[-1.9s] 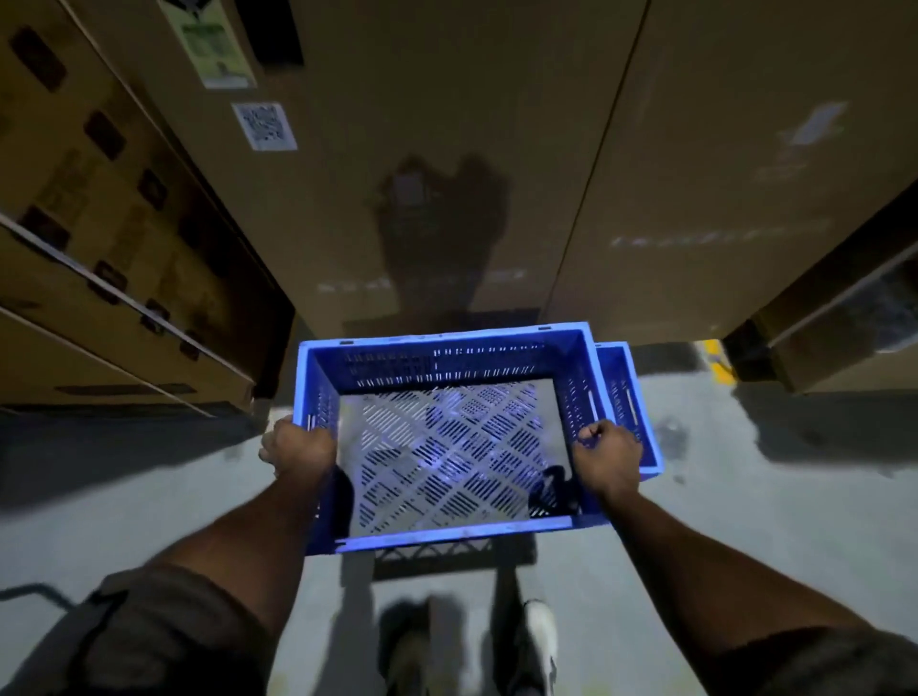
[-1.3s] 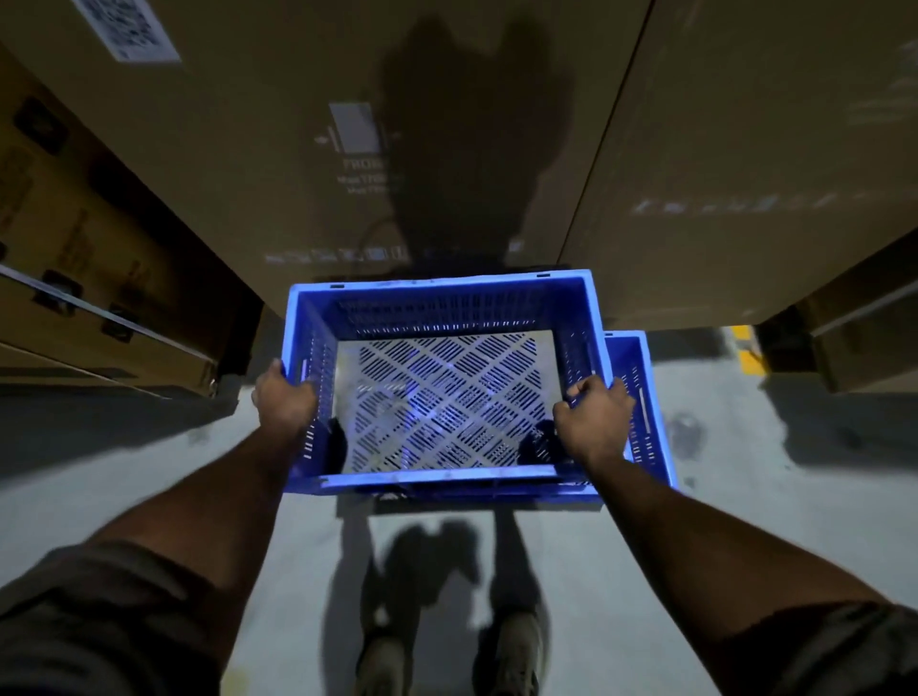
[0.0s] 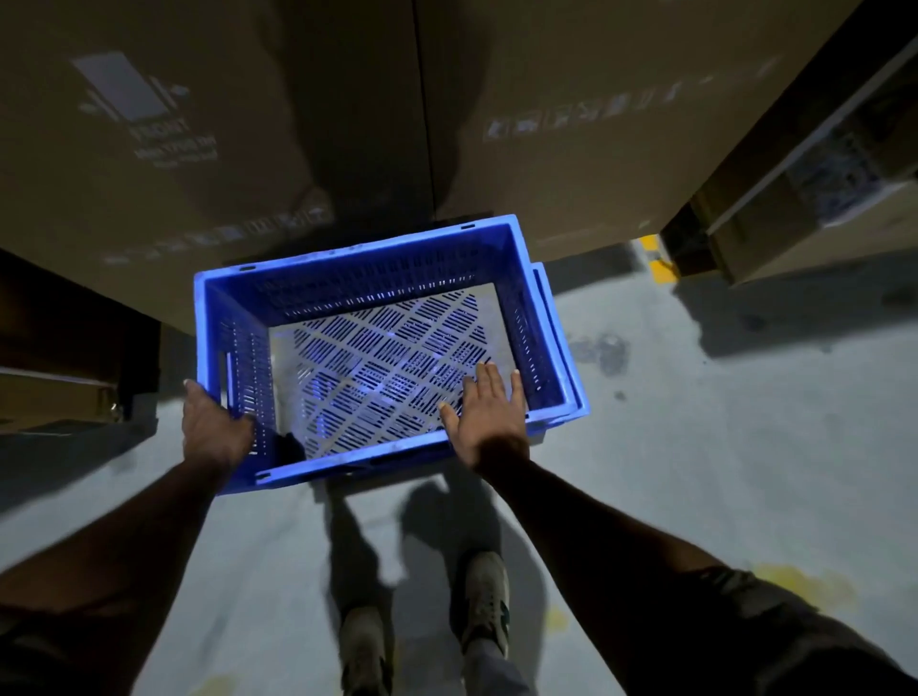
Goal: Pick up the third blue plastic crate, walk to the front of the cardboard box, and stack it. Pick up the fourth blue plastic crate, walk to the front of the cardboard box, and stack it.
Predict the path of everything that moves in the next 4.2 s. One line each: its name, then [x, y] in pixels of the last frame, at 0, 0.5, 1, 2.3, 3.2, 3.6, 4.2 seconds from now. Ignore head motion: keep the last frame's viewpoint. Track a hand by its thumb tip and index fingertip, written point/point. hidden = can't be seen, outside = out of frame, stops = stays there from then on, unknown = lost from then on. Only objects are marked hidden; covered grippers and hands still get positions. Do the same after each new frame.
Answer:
blue plastic crate with grey base: [384, 354] [421, 350] [438, 354] [424, 358] stops
left hand: [252, 420]/[200, 392] [291, 413]/[231, 376] [367, 417]/[318, 389] [430, 429]/[411, 389] [359, 434]/[301, 369] outside unknown
right hand: [442, 399]/[471, 369] [490, 393]/[514, 368] [499, 388]/[518, 361] [468, 396]/[488, 372] [407, 406]/[448, 357] [159, 655]/[264, 503] unknown

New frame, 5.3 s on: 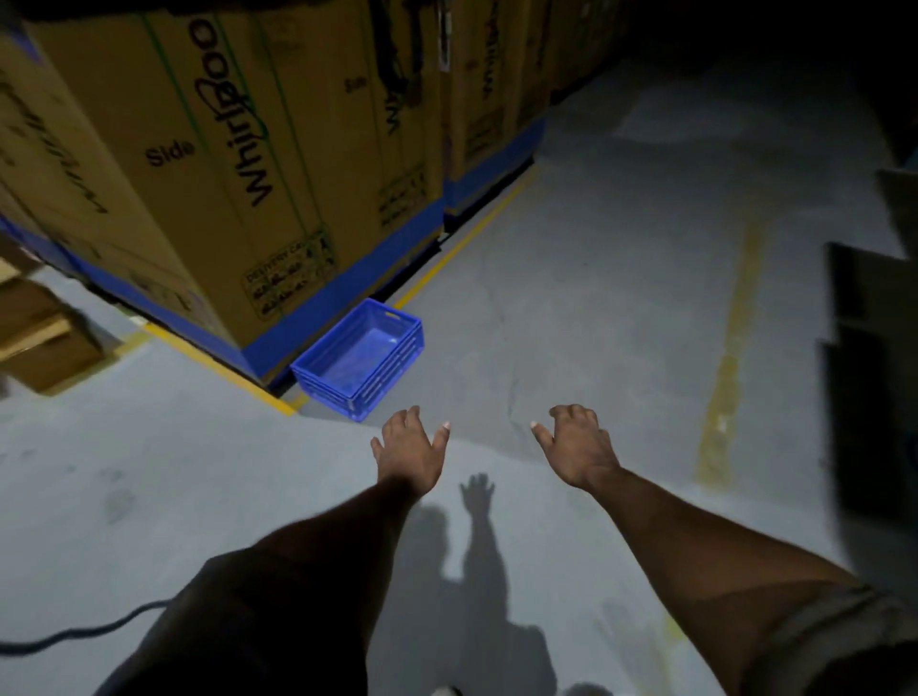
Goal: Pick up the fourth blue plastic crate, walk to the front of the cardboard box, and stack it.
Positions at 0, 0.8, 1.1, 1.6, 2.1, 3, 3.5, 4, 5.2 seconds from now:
blue perforated plastic crate: [359, 359] [359, 359] [359, 359] [359, 359] [359, 359] [362, 341] [364, 329] [338, 289] [250, 512]
left hand: [443, 422]/[413, 408] [390, 303]/[362, 315] [375, 281]/[354, 294] [354, 278]/[338, 294] [366, 335]/[346, 347] unknown
right hand: [537, 422]/[553, 412] [464, 268]/[472, 267] [435, 248]/[443, 247] [403, 248]/[410, 246] [393, 304]/[399, 301] unknown

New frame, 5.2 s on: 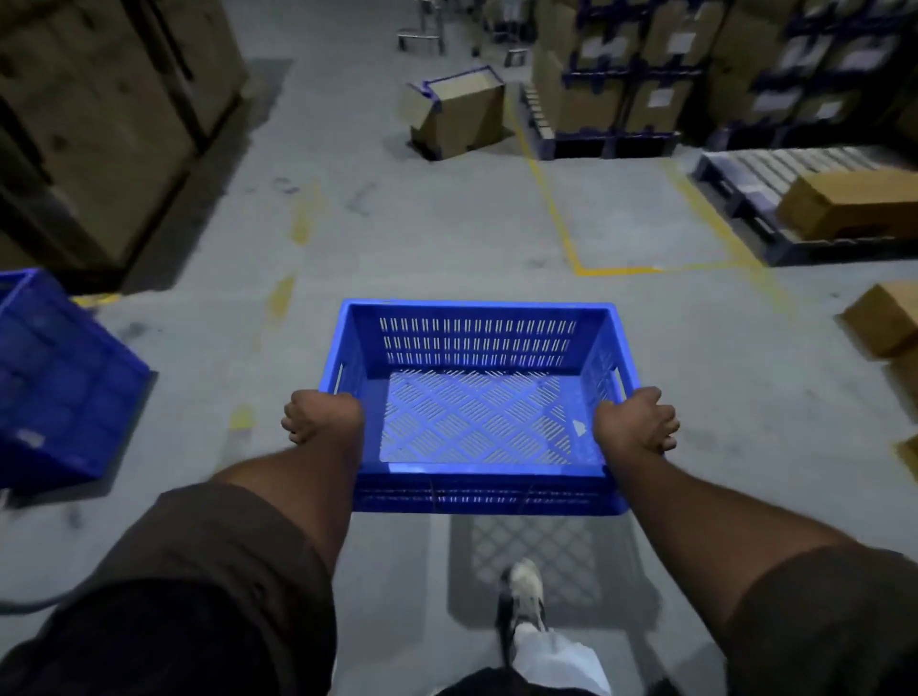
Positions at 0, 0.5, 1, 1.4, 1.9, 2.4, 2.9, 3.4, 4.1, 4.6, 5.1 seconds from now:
blue perforated plastic crate: [480, 406] [347, 333] [170, 306] [64, 289] outside outside outside outside outside outside outside
left hand: [334, 407]/[318, 406] [220, 401]/[202, 413] [45, 390]/[31, 410] outside outside outside outside outside outside outside outside
right hand: [611, 409]/[639, 405] [442, 282]/[462, 276] [260, 241]/[275, 230] [145, 221]/[161, 213] [48, 198]/[57, 198] outside outside outside outside outside outside

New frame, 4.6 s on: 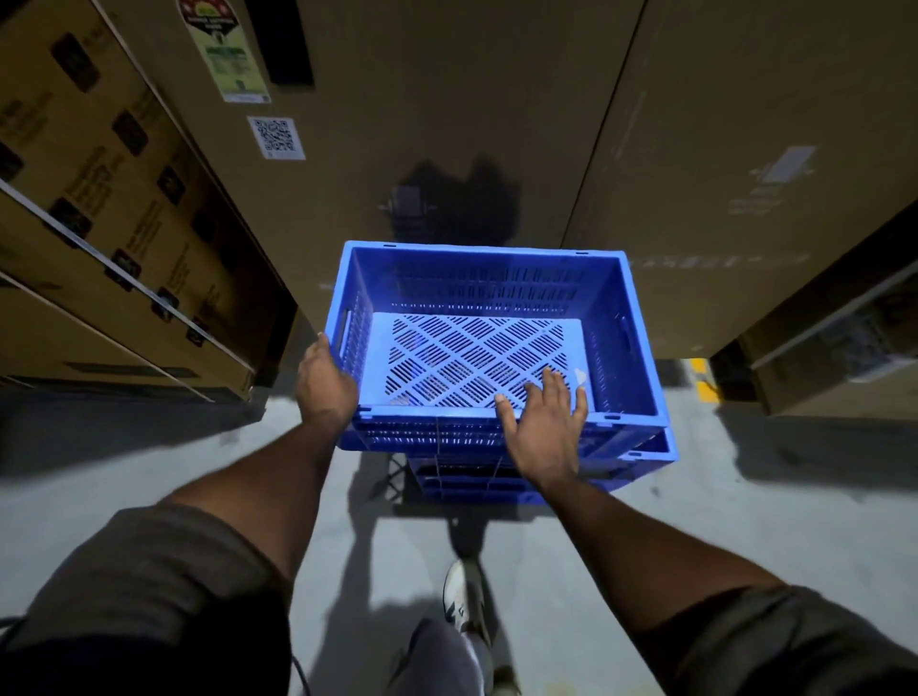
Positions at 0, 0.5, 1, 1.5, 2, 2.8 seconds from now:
blue perforated plastic crate: [488, 349] [498, 353] [544, 350] [563, 348] stops
left hand: [333, 376]/[321, 339] [370, 381]/[331, 340] [426, 378]/[387, 338] [460, 379]/[411, 344] [550, 401]/[532, 362] [535, 412]/[522, 370]
right hand: [503, 395]/[530, 385] [516, 396]/[544, 383] [572, 397]/[598, 382] [595, 400]/[619, 384] [571, 391]/[592, 370] [572, 396]/[594, 377]

